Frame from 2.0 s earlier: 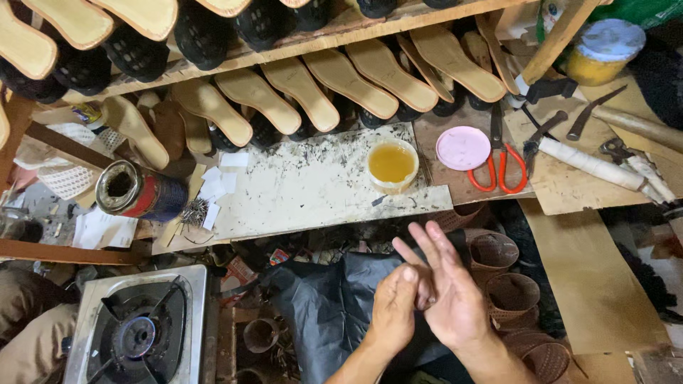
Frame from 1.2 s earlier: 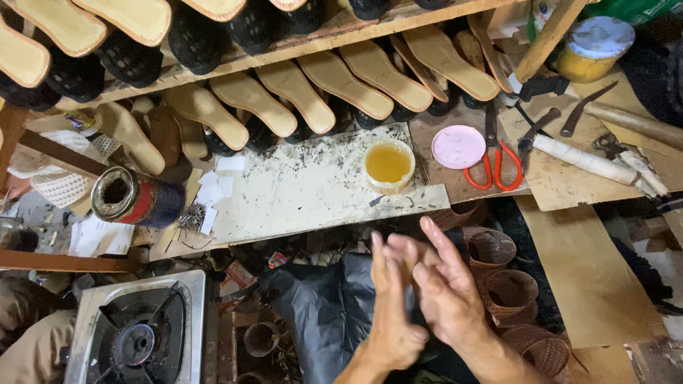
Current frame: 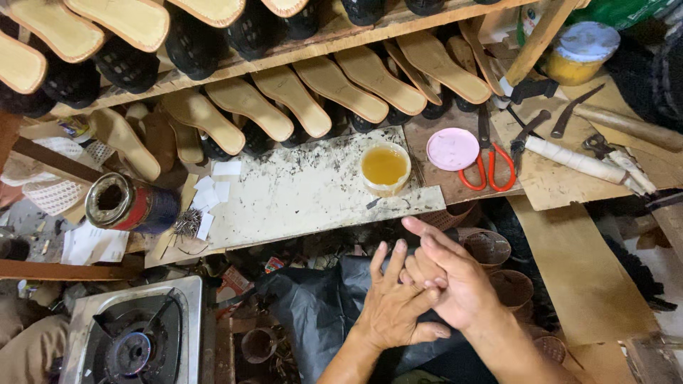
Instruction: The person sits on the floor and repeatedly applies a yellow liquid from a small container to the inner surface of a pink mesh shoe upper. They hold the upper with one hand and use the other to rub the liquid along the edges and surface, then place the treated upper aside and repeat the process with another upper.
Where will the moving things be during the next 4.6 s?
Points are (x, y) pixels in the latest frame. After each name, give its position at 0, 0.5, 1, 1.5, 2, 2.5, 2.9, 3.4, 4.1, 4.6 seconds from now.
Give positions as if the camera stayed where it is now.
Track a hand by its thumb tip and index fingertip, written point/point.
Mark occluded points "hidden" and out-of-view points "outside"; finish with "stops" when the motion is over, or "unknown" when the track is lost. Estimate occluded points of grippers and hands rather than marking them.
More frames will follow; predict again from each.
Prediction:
left hand: (450, 337)/(442, 280) (329, 270)/(371, 231) (356, 283)/(390, 238) (441, 368)/(401, 280) (452, 363)/(440, 329) (331, 296)/(344, 238) (335, 271)/(372, 233) (338, 267)/(374, 232) (353, 302)/(337, 229) (348, 304)/(353, 235)
right hand: (431, 240)/(404, 223) (452, 233)/(438, 199) (467, 232)/(435, 215) (420, 263)/(414, 222) (427, 251)/(397, 237) (453, 230)/(420, 211) (425, 273)/(397, 250) (416, 274)/(391, 247) (426, 255)/(414, 222) (433, 254)/(432, 225)

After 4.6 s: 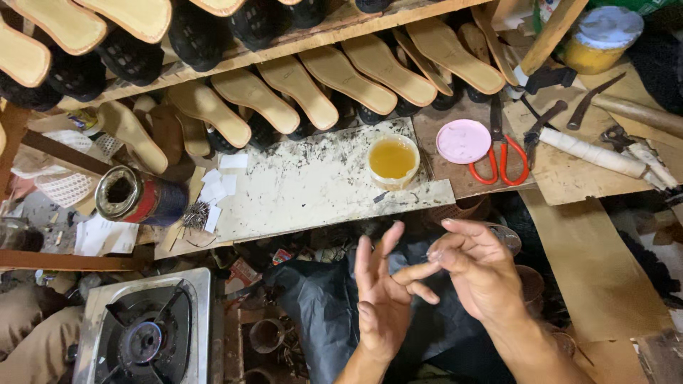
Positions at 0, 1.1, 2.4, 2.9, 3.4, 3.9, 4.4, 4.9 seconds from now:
stack of pink mesh shoe uppers: hidden outside (248, 195) (253, 183) stops
single pink mesh shoe upper: hidden hidden hidden hidden hidden hidden (384, 239) (317, 282)
left hand: (361, 308)/(366, 235) (360, 272)/(373, 287) (249, 297)/(254, 282) (310, 253)/(306, 237) (301, 226)/(296, 215) (287, 221)/(286, 213) (371, 279)/(373, 285) (306, 242)/(320, 241)
right hand: (448, 255)/(448, 225) outside (307, 221)/(264, 217) (383, 231)/(380, 206) (422, 229)/(422, 207) (378, 250)/(371, 227) (383, 234)/(390, 183) (377, 234)/(376, 195)

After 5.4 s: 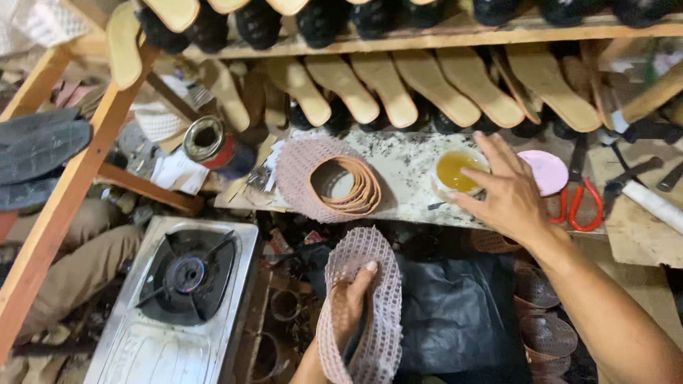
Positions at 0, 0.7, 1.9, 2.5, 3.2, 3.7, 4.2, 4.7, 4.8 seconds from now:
single pink mesh shoe upper: (361, 304) (361, 306) (338, 277) (368, 299) (369, 302) (376, 294) stops
left hand: (370, 266)/(383, 271) (372, 263)/(382, 266) (343, 243)/(353, 235) (383, 260)/(392, 239) (383, 267)/(393, 247) (387, 264)/(395, 255) (379, 268)/(388, 268) (384, 259)/(390, 249) (388, 261)/(394, 247)
right hand: (455, 201)/(464, 172) (466, 197)/(477, 190) (446, 168)/(461, 167) (429, 279)/(414, 250) (436, 273)/(415, 260) (417, 277)/(413, 230) (453, 203)/(465, 174) (458, 221)/(462, 216) (442, 264)/(434, 241)

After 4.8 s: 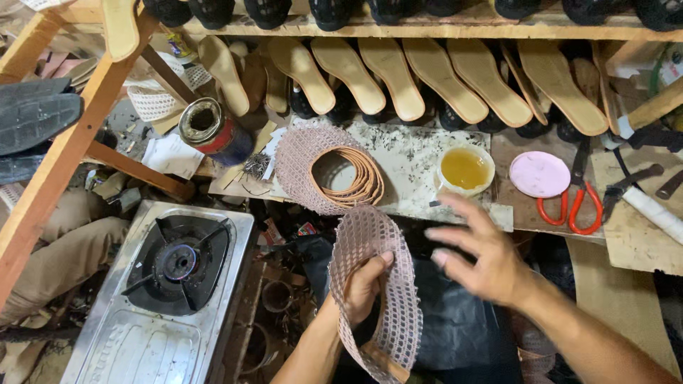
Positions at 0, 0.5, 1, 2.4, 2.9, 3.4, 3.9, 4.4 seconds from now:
single pink mesh shoe upper: (376, 293) (381, 301) (378, 298) (372, 281) (369, 279) (369, 271) (364, 270) (387, 268)
left hand: (387, 256)/(394, 242) (400, 275)/(408, 247) (391, 259)/(396, 240) (400, 266)/(412, 265) (388, 263)/(388, 268) (390, 257)/(401, 255) (394, 257)/(404, 259) (396, 247)/(400, 245)
right hand: (441, 261)/(434, 238) (439, 271)/(416, 253) (443, 276)/(420, 267) (434, 275)/(418, 257) (454, 199)/(465, 163) (430, 289)/(422, 261) (444, 285)/(421, 279) (420, 296)/(422, 246)

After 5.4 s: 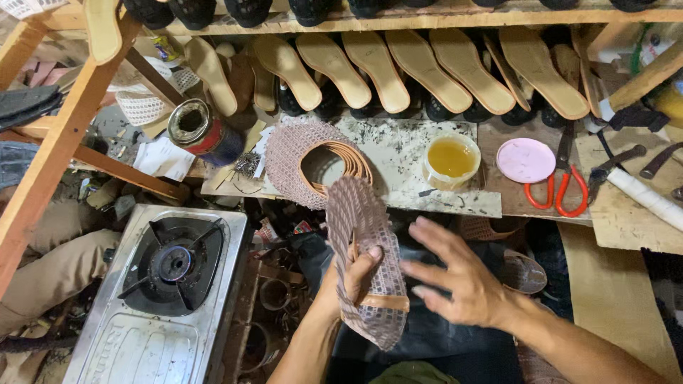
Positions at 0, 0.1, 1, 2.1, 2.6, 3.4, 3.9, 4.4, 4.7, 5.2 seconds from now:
single pink mesh shoe upper: (366, 263) (365, 263) (395, 293) (389, 303) (385, 304) (362, 292) (369, 293) (364, 288) (338, 290) (374, 285)
left hand: (376, 251)/(385, 240) (386, 250)/(399, 244) (383, 248)/(393, 241) (384, 257)/(397, 255) (376, 253)/(388, 254) (359, 241)/(372, 236) (376, 245)/(384, 227) (353, 228)/(359, 213) (341, 228)/(345, 213) (365, 229)/(377, 221)
right hand: (420, 288)/(404, 263) (419, 284)/(400, 264) (412, 286)/(408, 234) (432, 274)/(406, 258) (423, 273)/(403, 269) (441, 204)/(446, 199) (427, 269)/(401, 255) (439, 228)/(423, 212) (438, 188)/(449, 157) (420, 269)/(403, 245)

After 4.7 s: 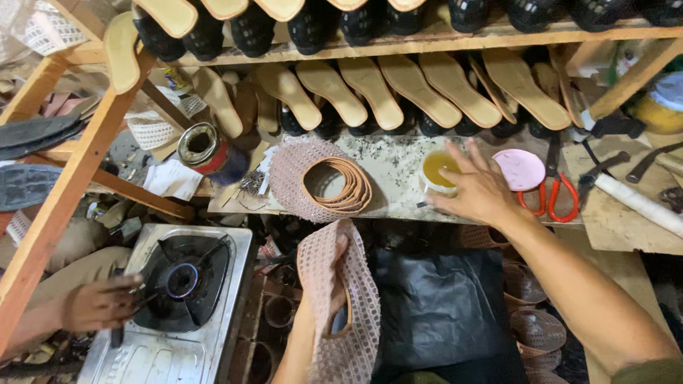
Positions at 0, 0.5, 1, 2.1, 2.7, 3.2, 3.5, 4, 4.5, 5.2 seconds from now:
single pink mesh shoe upper: (340, 299) (375, 294) (373, 296) (364, 299) (369, 302) (367, 294) (364, 300) (356, 299) (368, 308) (352, 295)
left hand: (341, 239)/(344, 225) (365, 239)/(375, 232) (370, 238)/(379, 233) (361, 244)/(372, 240) (375, 246)/(384, 239) (358, 235)/(368, 228) (381, 267)/(392, 273) (370, 264)/(382, 268) (388, 277)/(401, 281) (370, 255)/(384, 257)
right hand: (432, 199)/(441, 169) (418, 275)/(400, 252) (421, 263)/(397, 253) (437, 209)/(444, 203) (431, 270)/(405, 258) (415, 282)/(405, 248) (421, 231)/(421, 207) (437, 221)/(438, 210) (434, 275)/(406, 263) (430, 281)/(417, 276)

